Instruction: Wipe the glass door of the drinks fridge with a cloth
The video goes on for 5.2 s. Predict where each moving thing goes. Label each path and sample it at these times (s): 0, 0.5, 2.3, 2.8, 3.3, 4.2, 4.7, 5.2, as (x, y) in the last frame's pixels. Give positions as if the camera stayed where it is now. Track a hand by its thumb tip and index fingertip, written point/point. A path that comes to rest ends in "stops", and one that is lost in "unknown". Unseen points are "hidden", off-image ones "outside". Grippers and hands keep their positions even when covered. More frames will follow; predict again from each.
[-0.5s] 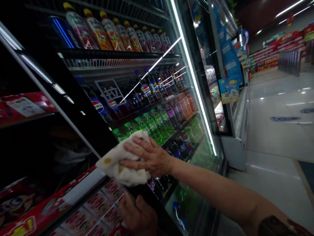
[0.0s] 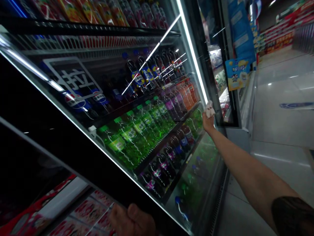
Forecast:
white polka-dot cloth: (162, 140) (190, 126) (194, 129) (177, 218) (91, 166) (153, 191) (169, 197) (194, 180)
left hand: (133, 206)/(122, 198) (135, 204)/(119, 197) (131, 213)/(123, 204) (132, 215)/(123, 198) (128, 226)/(126, 200) (155, 196)/(120, 198) (144, 201)/(121, 196) (144, 201)/(120, 197)

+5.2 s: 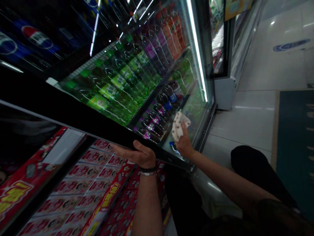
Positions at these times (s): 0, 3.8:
white polka-dot cloth: (180, 126) (197, 101)
right hand: (175, 137)/(174, 127) (193, 102)/(196, 100)

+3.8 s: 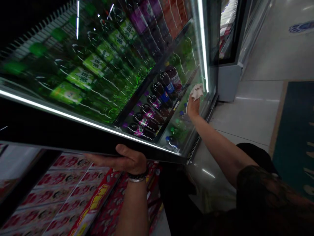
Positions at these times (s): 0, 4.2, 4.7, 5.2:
white polka-dot cloth: (197, 92) (211, 183) (211, 182) (211, 179)
left hand: (122, 148)/(86, 156) (187, 184)/(198, 183) (205, 196)/(201, 183) (203, 189)/(200, 183)

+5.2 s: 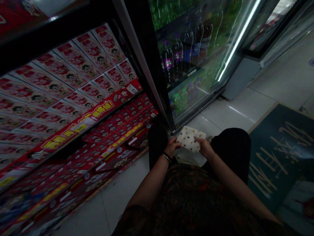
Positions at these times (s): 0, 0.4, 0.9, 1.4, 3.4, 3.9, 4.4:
white polka-dot cloth: (191, 139) (190, 139) (190, 139) (187, 141) (183, 141) (185, 148) (184, 146)
right hand: (194, 138)/(193, 134) (194, 138)/(193, 135) (194, 143)/(192, 136) (192, 143)/(192, 133) (185, 140)/(181, 141) (187, 139)/(185, 141) unknown

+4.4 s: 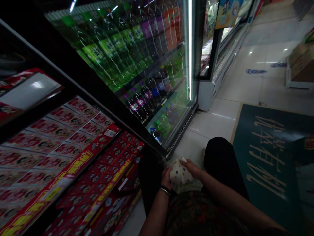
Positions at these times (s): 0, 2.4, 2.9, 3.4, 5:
white polka-dot cloth: (180, 172) (177, 149) (179, 131) (181, 116) hidden

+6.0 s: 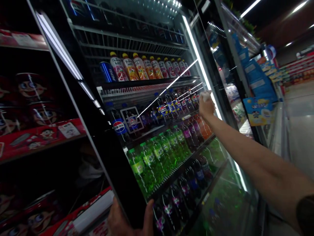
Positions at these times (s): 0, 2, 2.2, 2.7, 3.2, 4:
white polka-dot cloth: (205, 97) hidden (119, 142) (166, 129) (195, 121) (199, 118)
left hand: (149, 198)/(117, 192) (154, 200)/(116, 199) (155, 201)/(116, 201) (155, 202)/(117, 199) stops

